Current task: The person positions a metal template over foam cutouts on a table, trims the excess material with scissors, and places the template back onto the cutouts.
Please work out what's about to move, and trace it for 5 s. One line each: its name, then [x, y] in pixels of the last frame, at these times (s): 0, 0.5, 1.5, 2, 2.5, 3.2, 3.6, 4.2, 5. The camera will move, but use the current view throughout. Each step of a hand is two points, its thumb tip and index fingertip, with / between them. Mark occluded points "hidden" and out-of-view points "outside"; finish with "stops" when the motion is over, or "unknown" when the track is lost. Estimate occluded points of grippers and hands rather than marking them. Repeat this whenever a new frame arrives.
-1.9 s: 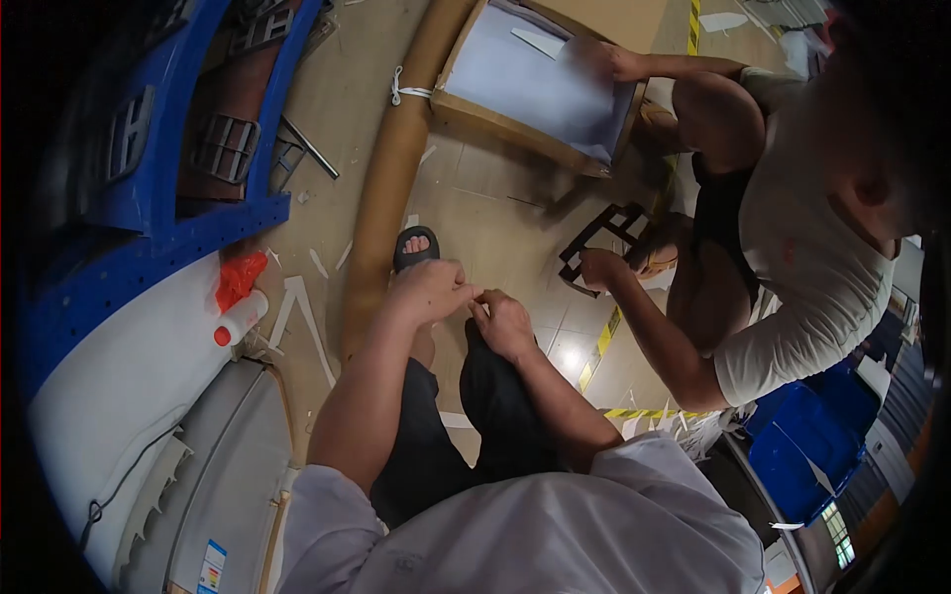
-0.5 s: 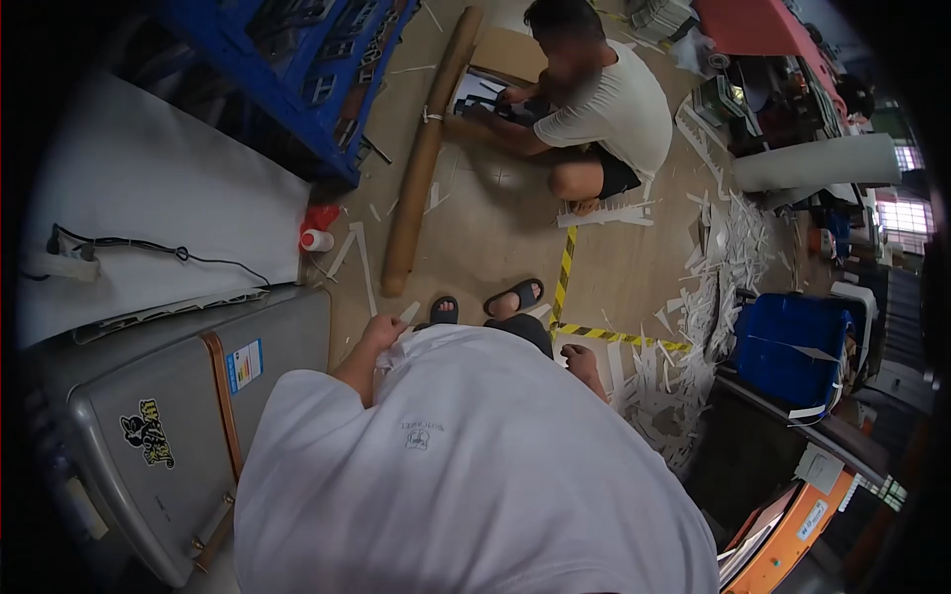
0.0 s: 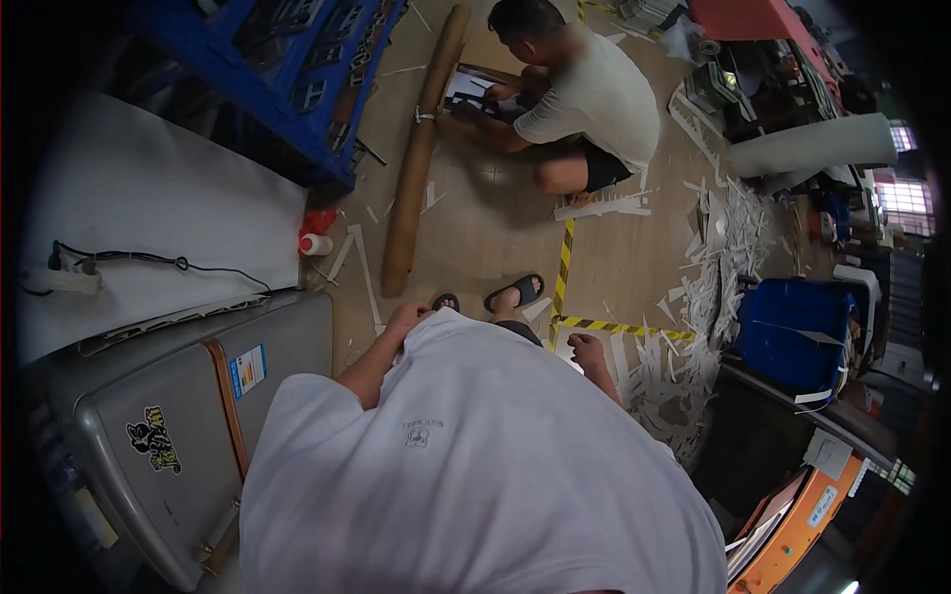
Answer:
left hand: [431, 313]/[426, 312] [410, 328]/[408, 326] [412, 325]/[409, 321] [412, 334]/[410, 332] [412, 330]/[408, 329] [416, 319]/[410, 318] [410, 323]/[407, 320] [414, 323]/[411, 320] [413, 337]/[411, 334]
right hand: [570, 335]/[569, 335] [568, 330]/[566, 331] [562, 334]/[561, 335] [557, 354]/[557, 352] [560, 338]/[559, 337] [559, 343]/[559, 344] [557, 335]/[557, 337] [560, 336]/[561, 336] [556, 364]/[556, 363]

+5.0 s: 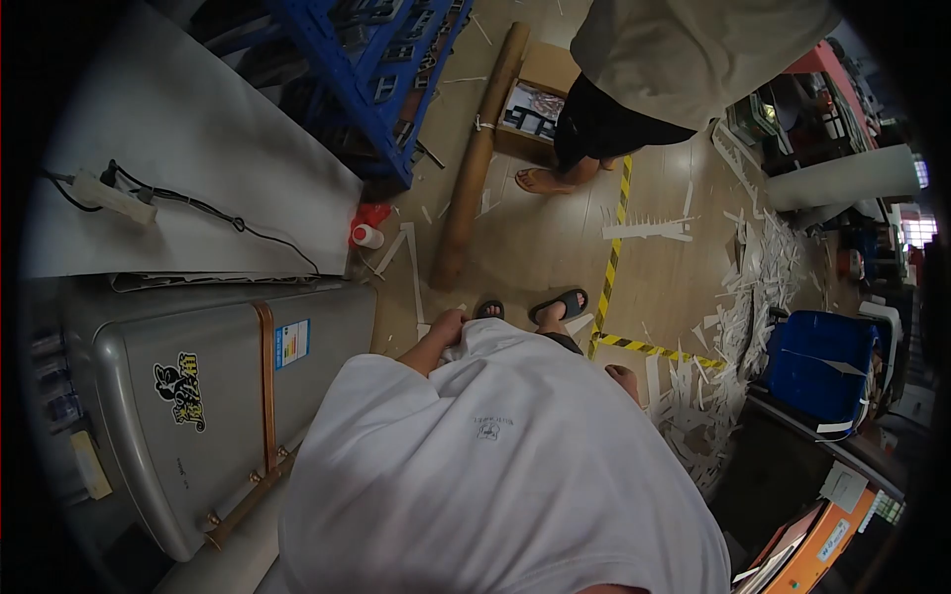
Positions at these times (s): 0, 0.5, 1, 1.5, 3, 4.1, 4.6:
left hand: [471, 328]/[468, 326] [469, 324]/[465, 323] [472, 328]/[467, 328] [479, 332]/[472, 331] [581, 446]/[580, 442] [702, 560]/[702, 554] outside
right hand: [607, 367]/[606, 368] [608, 356]/[607, 355] [608, 363]/[607, 363] [607, 391]/[605, 390] [581, 543]/[576, 540] [609, 583]/[605, 581] outside

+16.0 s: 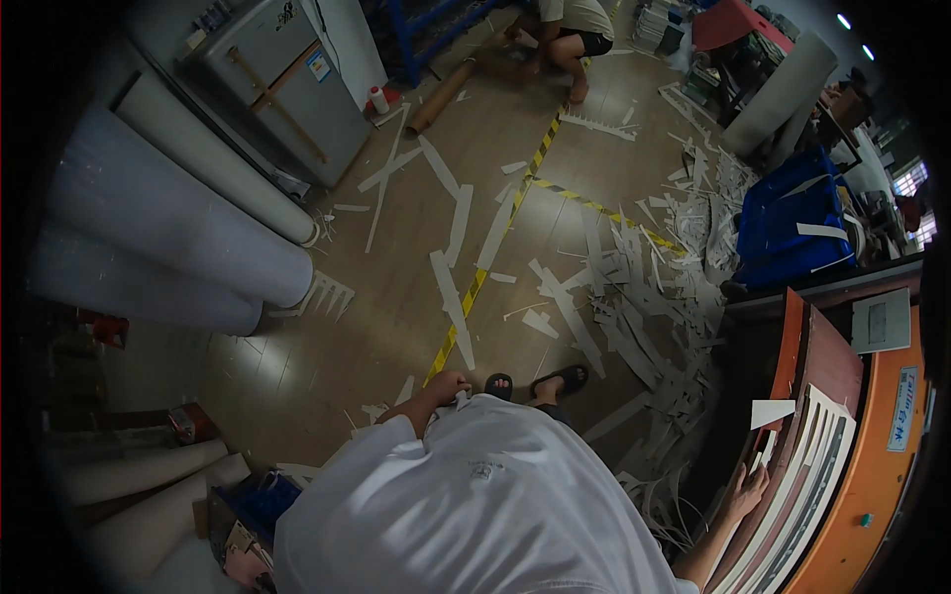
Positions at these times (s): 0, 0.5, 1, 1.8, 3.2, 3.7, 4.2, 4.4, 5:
ladder-shaped metal cutting template: [816, 495] [816, 495] [816, 495] [816, 495] [812, 522] [796, 552] [797, 543] [798, 537] [790, 539]
left hand: [470, 389]/[463, 389] [471, 391]/[463, 391] [483, 398]/[476, 396] [580, 421]/[574, 415] [816, 484]/[837, 474] stops

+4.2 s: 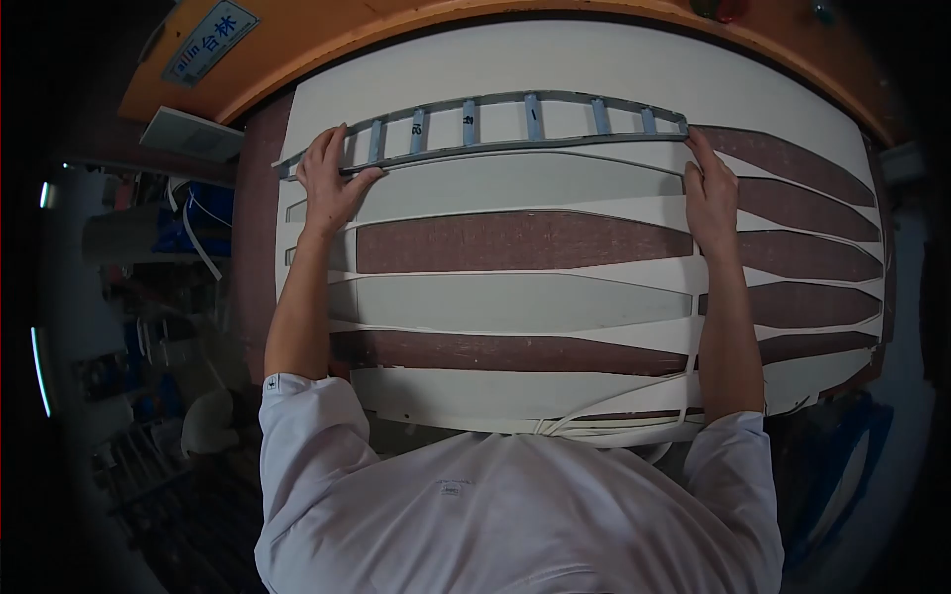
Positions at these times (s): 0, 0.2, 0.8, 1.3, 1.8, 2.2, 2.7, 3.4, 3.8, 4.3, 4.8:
ladder-shaped metal cutting template: [490, 120] [480, 126] [501, 118] [492, 119] [440, 148] [440, 148] [440, 148] hidden hidden hidden hidden
white foam sheet with cutouts: [572, 205] [572, 205] [572, 205] [572, 205] [538, 208] [577, 251] [562, 265] [577, 298] stops
reddish-brown sliding cutting board: [542, 245] [542, 245] [542, 245] [542, 245] [513, 251] [552, 290] [548, 296] [564, 297] stops
left hand: [382, 174]/[344, 127] [383, 174]/[344, 127] [378, 171]/[347, 128] [377, 172]/[342, 130] [436, 336]/[411, 290] [442, 331]/[418, 288] stops
right hand: [694, 164]/[691, 131] [694, 164]/[691, 128] [711, 178]/[717, 150] [649, 423]/[665, 412] [644, 422]/[666, 410] [641, 428]/[661, 421] [636, 435]/[651, 428] [891, 239]/[909, 225] unknown

